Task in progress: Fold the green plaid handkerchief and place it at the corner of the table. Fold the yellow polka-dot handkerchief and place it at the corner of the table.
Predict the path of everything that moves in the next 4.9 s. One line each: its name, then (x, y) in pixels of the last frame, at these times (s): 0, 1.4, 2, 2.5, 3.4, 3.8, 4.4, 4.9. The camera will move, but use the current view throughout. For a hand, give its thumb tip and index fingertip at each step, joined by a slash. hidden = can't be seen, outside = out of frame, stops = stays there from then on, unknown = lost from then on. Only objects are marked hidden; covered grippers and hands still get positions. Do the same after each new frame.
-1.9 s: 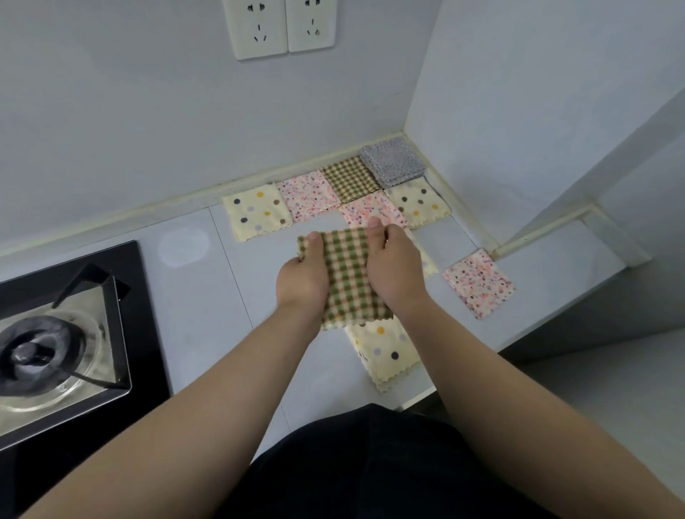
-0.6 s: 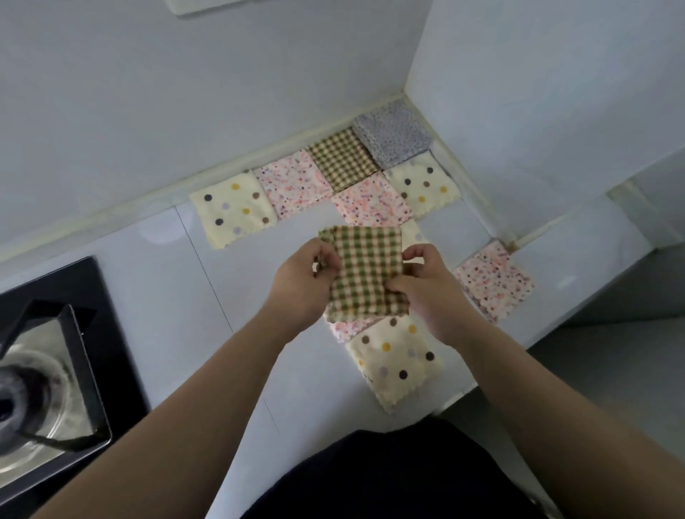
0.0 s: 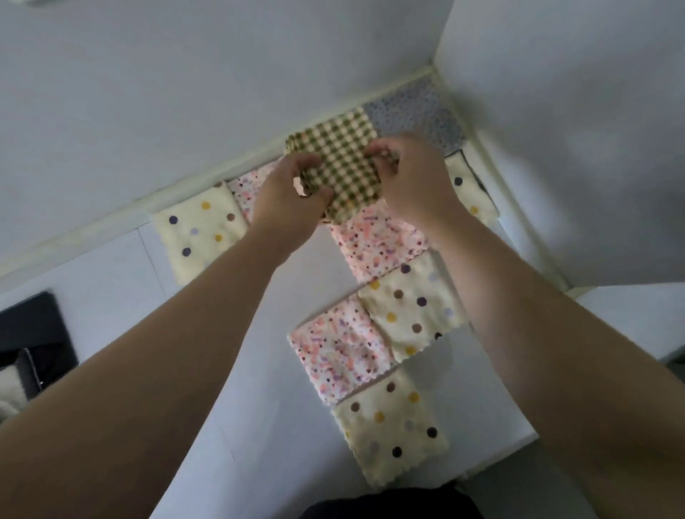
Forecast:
yellow polka-dot handkerchief: (390, 426) (390, 426) (390, 426) (387, 417) (398, 371) (408, 333) (406, 302) (409, 297)
left hand: (333, 188)/(326, 159) (323, 201)/(332, 176) (333, 396)/(349, 383) (322, 473)/(370, 447) (373, 407)/(375, 389) (398, 368)/(385, 364) (396, 315)/(367, 318) (399, 325)/(414, 301)
right hand: (382, 157)/(369, 151) (380, 176)/(363, 168) (375, 351)/(362, 338) (401, 413)/(418, 405) (419, 392)/(426, 366) (440, 337)/(443, 316) (437, 286)/(440, 268) (426, 278)/(441, 278)

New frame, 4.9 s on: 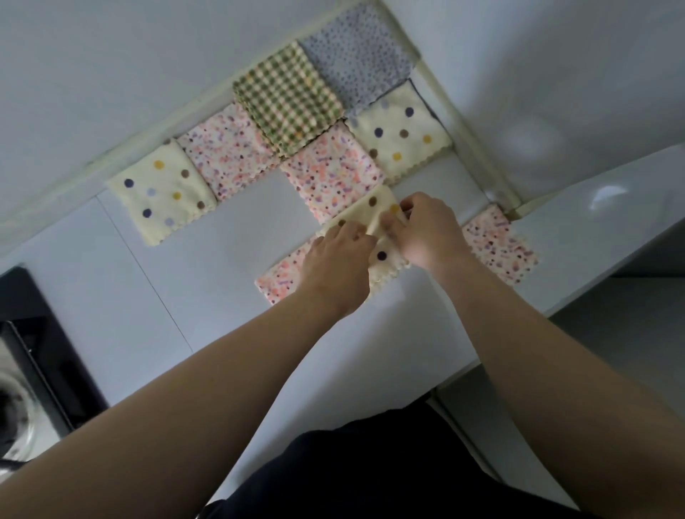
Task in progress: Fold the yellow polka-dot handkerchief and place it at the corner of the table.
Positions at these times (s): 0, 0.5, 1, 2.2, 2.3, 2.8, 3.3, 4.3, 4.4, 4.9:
yellow polka-dot handkerchief: (374, 235) (384, 215) (388, 166) (360, 180) (319, 203) (142, 385) (129, 455) (144, 507) (135, 510) outside
left hand: (360, 259)/(374, 235) (371, 230)/(350, 220) (387, 184)/(378, 182) (349, 172)/(358, 165) (306, 203)/(314, 180) (129, 395)/(160, 325) (111, 466)/(94, 406) (127, 499)/(117, 482) (104, 495)/(110, 470) (56, 479)/(112, 449)
right hand: (383, 211)/(400, 212) (407, 181)/(412, 175) (413, 134)/(419, 139) (393, 163)/(398, 148) (347, 194)/(355, 175) (146, 392)/(140, 372) (172, 439)/(121, 420) (99, 459)/(130, 416) (99, 465)/(127, 414) (83, 490)/(170, 430)

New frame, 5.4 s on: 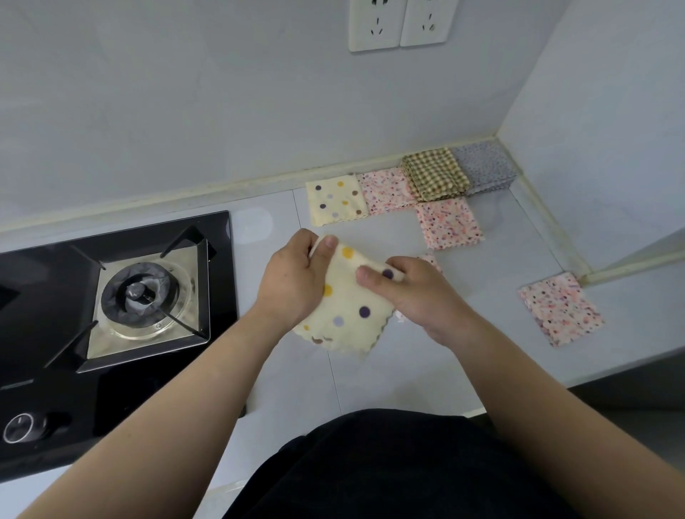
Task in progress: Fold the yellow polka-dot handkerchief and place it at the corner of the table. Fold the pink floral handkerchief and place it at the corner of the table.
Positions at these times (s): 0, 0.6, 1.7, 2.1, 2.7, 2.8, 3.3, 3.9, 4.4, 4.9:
yellow polka-dot handkerchief: (345, 300) (366, 284) (340, 197) (334, 193) (318, 200) (313, 201) stops
pink floral handkerchief: (426, 268) (426, 268) (426, 268) (426, 268) (426, 268) (426, 268) (417, 277) (443, 274) (535, 299) (577, 290)
left hand: (329, 235)/(315, 261) (337, 226)/(327, 255) (326, 199)/(315, 186) (321, 192)/(308, 183) (305, 206)/(317, 191) (300, 210)/(312, 192) (376, 283)/(399, 276) (429, 287)/(407, 247) (503, 296)/(498, 294) (527, 286)/(543, 289)
right hand: (354, 270)/(377, 289) (399, 248)/(397, 260) (354, 208)/(360, 203) (357, 195)/(369, 189) (338, 208)/(341, 209) (336, 211)/(337, 212) (432, 270)/(448, 264) (449, 280)/(448, 267) (542, 314)/(547, 308) (585, 305)/(590, 303)

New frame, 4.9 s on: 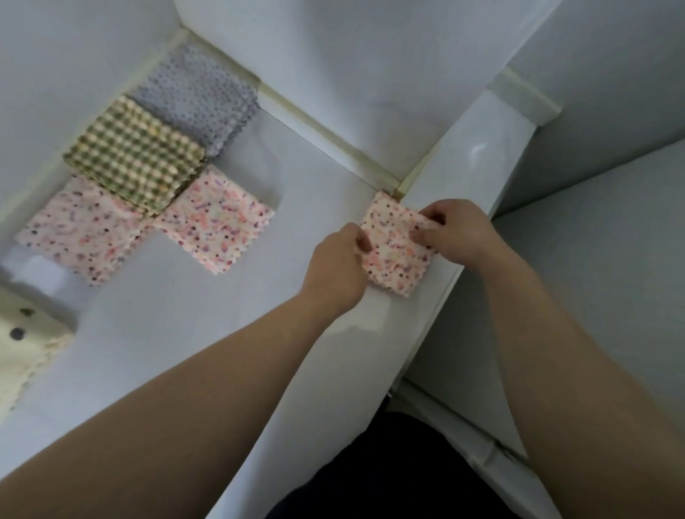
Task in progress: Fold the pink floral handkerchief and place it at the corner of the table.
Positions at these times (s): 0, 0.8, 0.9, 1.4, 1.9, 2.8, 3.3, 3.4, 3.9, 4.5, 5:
yellow polka-dot handkerchief: (21, 348) (21, 348) (21, 348) (21, 348) (21, 348) (21, 348) (21, 348) (21, 348) (21, 348) (21, 348) outside
pink floral handkerchief: (397, 244) (379, 236) (362, 246) (229, 222) (244, 252) (245, 264) (187, 291) (160, 294) (64, 219) (65, 216) (31, 240)
left hand: (349, 255)/(365, 249) (351, 250)/(337, 214) (342, 247)/(321, 200) (209, 215)/(209, 225) (218, 238)/(216, 251) (226, 247)/(212, 235) (164, 296)/(174, 283) (141, 292)/(148, 279) (3, 216)/outside (62, 236)/(62, 205) outside
right hand: (411, 232)/(415, 221) (395, 245)/(395, 229) (377, 249)/(367, 226) (259, 230)/(252, 218) (275, 253)/(268, 245) (270, 251)/(278, 247) (226, 303)/(224, 290) (199, 298)/(212, 286) (115, 239)/(136, 231) (132, 232)/(150, 227) (79, 232)/(65, 224)

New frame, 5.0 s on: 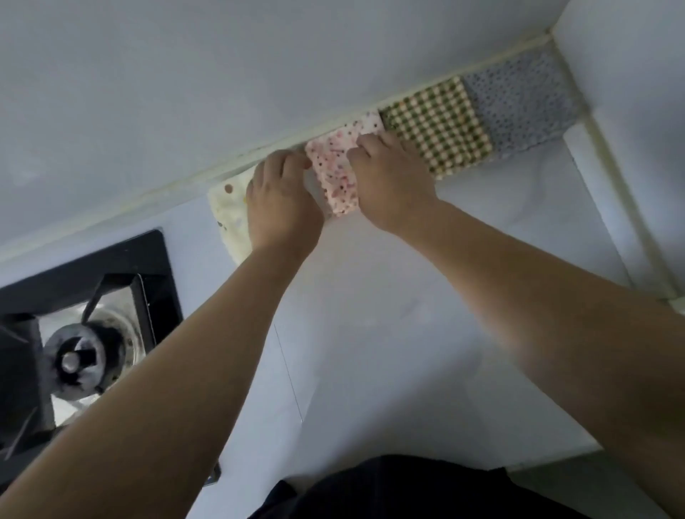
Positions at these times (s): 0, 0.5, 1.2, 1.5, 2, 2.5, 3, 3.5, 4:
green plaid handkerchief stack: (441, 126) (441, 126) (441, 126) (441, 126) (441, 126) (441, 126) (441, 126) (433, 132) (396, 149)
yellow polka-dot handkerchief: (241, 214) (265, 210) (196, 230) (207, 225) (201, 228) (195, 226) stops
pink floral handkerchief: (345, 164) (344, 173) (276, 198) (278, 196) (287, 192) stops
gray floral handkerchief stack: (520, 101) (520, 101) (520, 101) (520, 101) (520, 101) (520, 101) (520, 101) (514, 104) (492, 118)
left hand: (289, 192)/(302, 163) (307, 240)/(278, 203) (221, 256)/(203, 222) (229, 256)/(215, 214) (221, 261)/(209, 214) (287, 243)/(276, 188) (458, 186)/(475, 122) (489, 157)/(457, 97) (447, 168)/(418, 118)
right hand: (370, 173)/(361, 160) (346, 202)/(342, 176) (278, 235)/(271, 195) (287, 232)/(276, 190) (296, 229)/(285, 186) (367, 225)/(360, 179) (516, 163)/(521, 108) (502, 144)/(502, 77) (490, 153)/(485, 90)

